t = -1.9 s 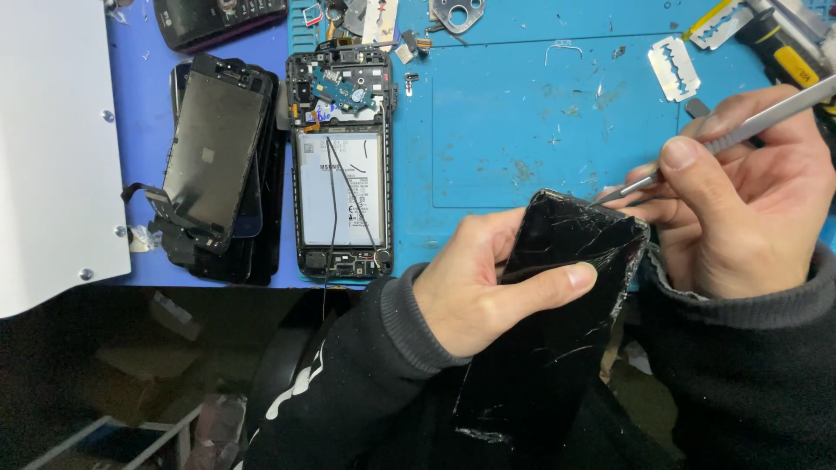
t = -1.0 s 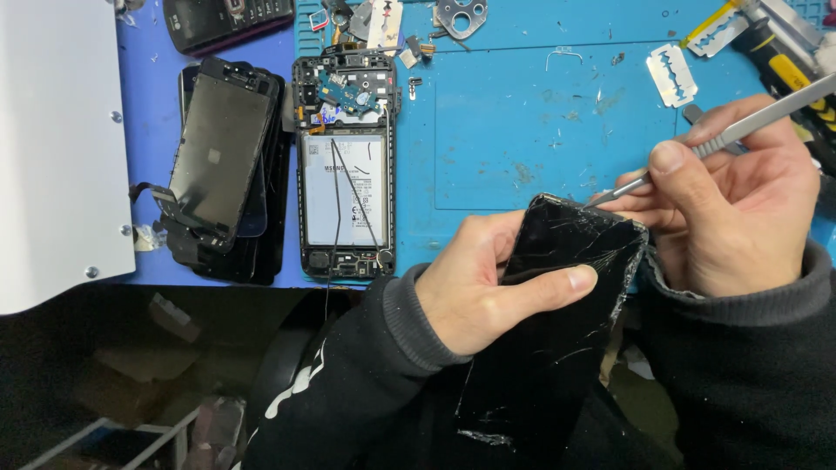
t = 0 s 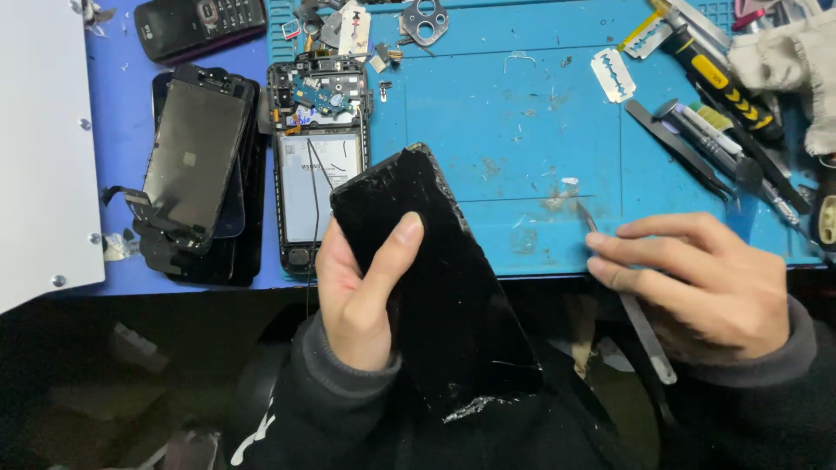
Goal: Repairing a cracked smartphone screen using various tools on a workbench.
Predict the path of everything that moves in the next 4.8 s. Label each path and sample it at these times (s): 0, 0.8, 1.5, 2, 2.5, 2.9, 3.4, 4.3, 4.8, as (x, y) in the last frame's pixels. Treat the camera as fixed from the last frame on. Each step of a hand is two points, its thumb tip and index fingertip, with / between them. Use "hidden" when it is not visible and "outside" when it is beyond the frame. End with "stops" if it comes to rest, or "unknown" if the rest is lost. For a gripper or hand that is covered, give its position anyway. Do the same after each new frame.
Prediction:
cracked black smartphone: (435, 281) (416, 387) (387, 396) (381, 404) (389, 400) (398, 400) (424, 401) (412, 392) (390, 391)
silver metal scalpel: (627, 294) (716, 239) stops
off-white cleaning rag: (790, 68) (790, 68) (596, 105) (486, 127) (656, 234) outside (583, 128) hidden hidden
left hand: (418, 229)/(420, 192) (400, 323)/(405, 279) (376, 334)/(391, 292) (380, 351)/(396, 303) (389, 354)/(400, 306) (405, 359)/(419, 311) (427, 357)/(442, 318) (417, 364)/(440, 310) (393, 359)/(415, 305)
right hand: (630, 280)/(606, 248) (819, 188)/outside unknown

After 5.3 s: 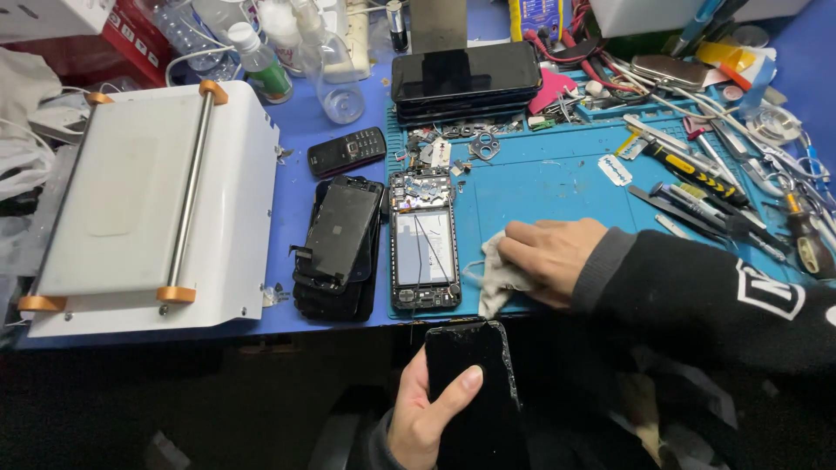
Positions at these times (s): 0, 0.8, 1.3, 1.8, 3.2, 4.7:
cracked black smartphone: (475, 407) (509, 388) (565, 380) (569, 349) (553, 319) (545, 316)
off-white cleaning rag: (503, 272) (658, 333) (602, 246) (582, 259) (787, 183) (787, 183)
left hand: (473, 375)/(480, 347) (504, 343)/(516, 319) (574, 338)/(581, 315) (571, 307)/(573, 278) (558, 271)/(563, 248) (549, 265)/(557, 243)
right hand: (543, 294)/(524, 264) (696, 351)/(675, 321) (613, 296)/(583, 268) (623, 292)/(592, 263) (680, 223)/(661, 201) (593, 247)/(603, 213)

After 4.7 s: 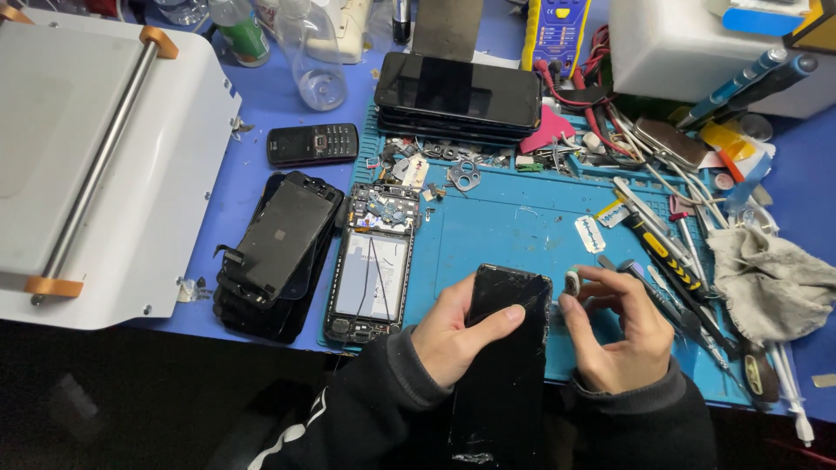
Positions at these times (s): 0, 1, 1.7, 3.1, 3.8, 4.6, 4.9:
cracked black smartphone: (503, 364) (504, 368) (503, 369) (505, 375) (513, 374) stops
small toothbrush-style brush: (572, 283) (564, 284) (561, 287) (554, 291) (576, 288) (551, 299) (548, 299)
left hand: (519, 312)/(532, 288) (520, 315)/(535, 294) (520, 317)/(533, 295) (523, 322)/(534, 312) (529, 326)/(542, 312) (538, 332)/(548, 315) (536, 331)/(546, 316)
right hand: (567, 299)/(586, 267) (560, 303)/(576, 268) (558, 305)/(574, 270) (566, 305)/(567, 279) (586, 298)/(599, 284) (572, 313)/(564, 292) (569, 315)/(557, 296)

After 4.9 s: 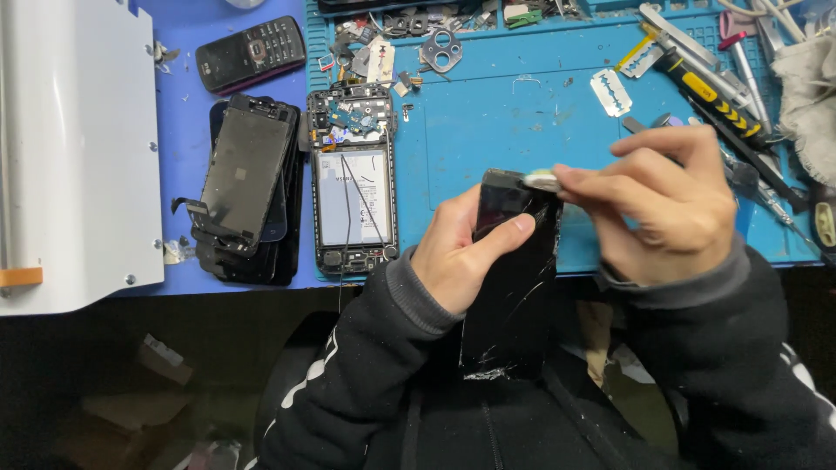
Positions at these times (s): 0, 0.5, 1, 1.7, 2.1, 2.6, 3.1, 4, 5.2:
cracked black smartphone: (511, 277) (510, 280) (508, 279) (510, 281) (504, 275) (510, 274) (512, 273) (509, 275) (503, 299)
small toothbrush-style brush: (543, 180) (510, 183) (521, 179) (502, 181) (593, 157) (526, 179) (534, 193) (539, 182) (460, 195)
left hand: (531, 222)/(546, 200) (528, 224)/(542, 203) (527, 223)/(539, 200) (530, 226)/(538, 204) (515, 214)/(532, 194) (524, 219)/(535, 194) (522, 217)/(531, 194) (521, 218)/(532, 198) (520, 231)/(529, 215)
right hand: (573, 194)/(553, 175) (561, 189)/(548, 171) (565, 187)/(552, 169) (542, 188)/(529, 168) (618, 165)/(616, 147) (551, 189)/(543, 171) (570, 195)/(566, 174) (566, 185)/(567, 170) (521, 209)/(490, 177)

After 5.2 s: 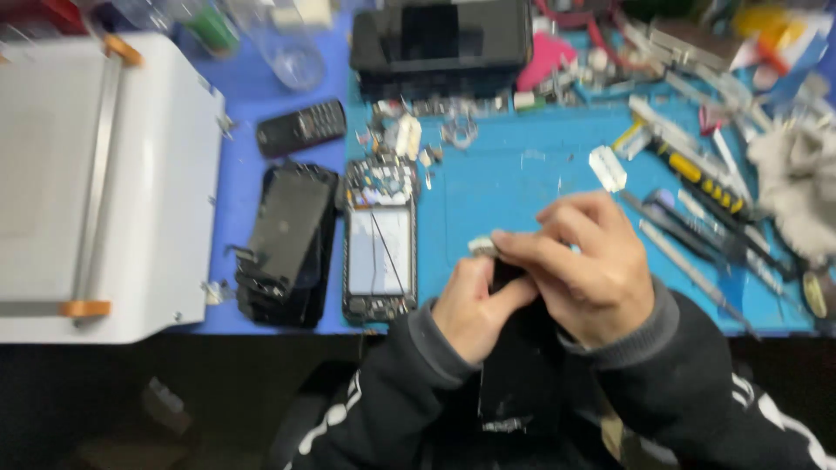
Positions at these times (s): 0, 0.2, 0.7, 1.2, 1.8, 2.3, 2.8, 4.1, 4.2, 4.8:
cracked black smartphone: (521, 342) (518, 339) (515, 336) (517, 328) (522, 333) (517, 319) (524, 312) (527, 332) stops
small toothbrush-style brush: (483, 245) (501, 243) (543, 236) (593, 239) (540, 241) (595, 242) (569, 221) (533, 229) (546, 245) (524, 244)
left hand: (536, 280)/(544, 266) (534, 281)/(542, 268) (530, 279)/(541, 262) (526, 273)/(540, 255) (532, 278)/(544, 261) (523, 266)/(539, 251) (533, 263)/(543, 245) (534, 277)/(542, 255) (531, 273)/(541, 251) (534, 274)/(542, 248)
right hand: (536, 260)/(509, 231) (537, 254)/(522, 229) (563, 252)/(550, 230) (611, 256)/(606, 235) (558, 252)/(555, 232) (617, 249)/(625, 240) (581, 232)/(585, 218) (550, 245)/(550, 232) (563, 258)/(563, 244) (553, 260)/(546, 242)

